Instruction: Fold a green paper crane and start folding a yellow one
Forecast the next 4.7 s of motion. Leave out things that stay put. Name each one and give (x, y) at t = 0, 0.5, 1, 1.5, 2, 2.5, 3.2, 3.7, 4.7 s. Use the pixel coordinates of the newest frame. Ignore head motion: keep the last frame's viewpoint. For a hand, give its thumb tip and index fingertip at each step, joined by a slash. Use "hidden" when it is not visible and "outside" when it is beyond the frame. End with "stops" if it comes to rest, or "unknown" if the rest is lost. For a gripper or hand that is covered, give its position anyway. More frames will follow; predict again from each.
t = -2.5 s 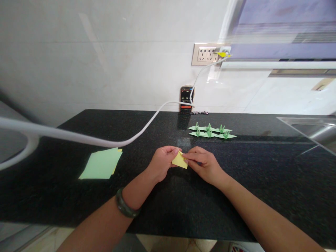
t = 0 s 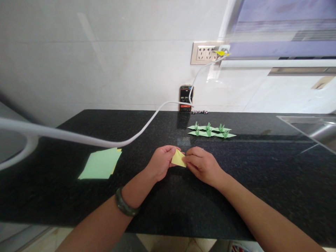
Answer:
yellow folded origami paper: (178, 159) (179, 158) (178, 161) (177, 162) (177, 162) (181, 165) (179, 163) (182, 159) (185, 167)
left hand: (179, 148)/(181, 150) (182, 151)/(183, 152) (182, 152)/(181, 153) (179, 148)/(180, 153) (181, 151)/(181, 154) (184, 154)/(184, 156) (182, 151)/(182, 154) (183, 150)/(184, 153) (187, 159)/(187, 163)

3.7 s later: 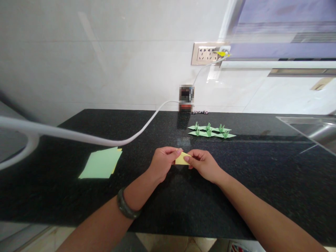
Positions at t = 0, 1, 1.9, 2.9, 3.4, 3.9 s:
yellow folded origami paper: (182, 159) (185, 167) (183, 151) (185, 151) (186, 158) (182, 165)
left hand: (183, 150)/(184, 153) (187, 159)/(187, 163) (180, 150)/(184, 148) (187, 157)/(188, 152) (184, 160)/(187, 152) (183, 159)/(184, 147)
right hand: (185, 158)/(187, 164) (188, 158)/(189, 164) (189, 158)/(184, 157) (190, 154)/(189, 158) (189, 157)/(185, 151) (180, 168)/(182, 175)

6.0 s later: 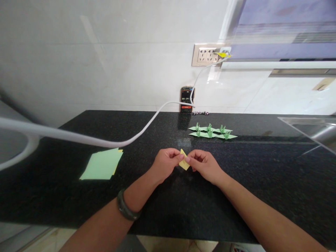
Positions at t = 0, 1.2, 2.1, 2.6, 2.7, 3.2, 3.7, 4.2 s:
yellow folded origami paper: (184, 160) (191, 161) (180, 155) (183, 159) (184, 166) (186, 157) (187, 159) (187, 164)
left hand: (185, 156)/(186, 159) (187, 157)/(191, 159) (182, 155)/(183, 154) (186, 158)/(183, 162) (189, 162)/(184, 167) (190, 159)/(191, 164) (186, 156)/(184, 155) (187, 160)/(184, 158)
right hand: (186, 159)/(188, 164) (195, 150)/(195, 156) (187, 160)/(190, 165) (187, 158)/(186, 161) (188, 158)/(188, 162) (189, 156)/(188, 157) (191, 157)/(187, 155) (190, 159)/(189, 158)

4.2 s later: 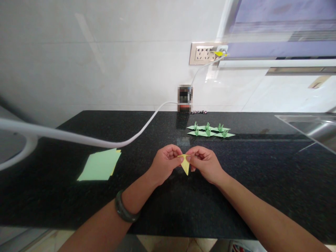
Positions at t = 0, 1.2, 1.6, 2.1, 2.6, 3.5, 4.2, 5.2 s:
yellow folded origami paper: (185, 163) (185, 159) (185, 159) (185, 162) (184, 159) (183, 158) (184, 153) (187, 156)
left hand: (185, 158)/(183, 157) (186, 158)/(185, 156) (184, 156)/(183, 157) (184, 157)/(184, 160) (187, 159)/(188, 164) (185, 156)/(185, 163) (187, 158)/(187, 158) (183, 151)/(186, 153)

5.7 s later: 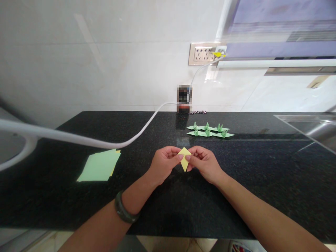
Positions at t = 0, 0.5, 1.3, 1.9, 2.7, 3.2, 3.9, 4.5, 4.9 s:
yellow folded origami paper: (184, 158) (185, 163) (185, 158) (184, 162) (182, 160) (187, 155) (182, 156) (181, 155) (181, 150)
left hand: (185, 156)/(184, 154) (185, 158)/(183, 156) (184, 155)/(184, 157) (183, 157)/(185, 160) (187, 161)/(187, 164) (186, 159)/(185, 161) (181, 152)/(180, 151) (178, 149)/(181, 154) (187, 159)/(182, 149)

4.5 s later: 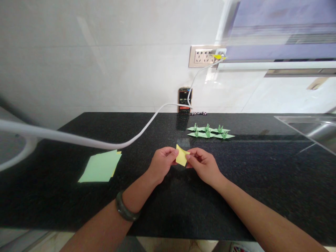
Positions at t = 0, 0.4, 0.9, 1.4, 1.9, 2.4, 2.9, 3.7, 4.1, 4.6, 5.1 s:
left hand: (179, 150)/(182, 155) (188, 160)/(183, 150) (183, 155)/(186, 153) (185, 157)/(187, 160) (184, 157)/(185, 160) (187, 158)/(187, 162) (187, 159)/(188, 163) (185, 157)/(186, 160) (184, 154)/(186, 159) stops

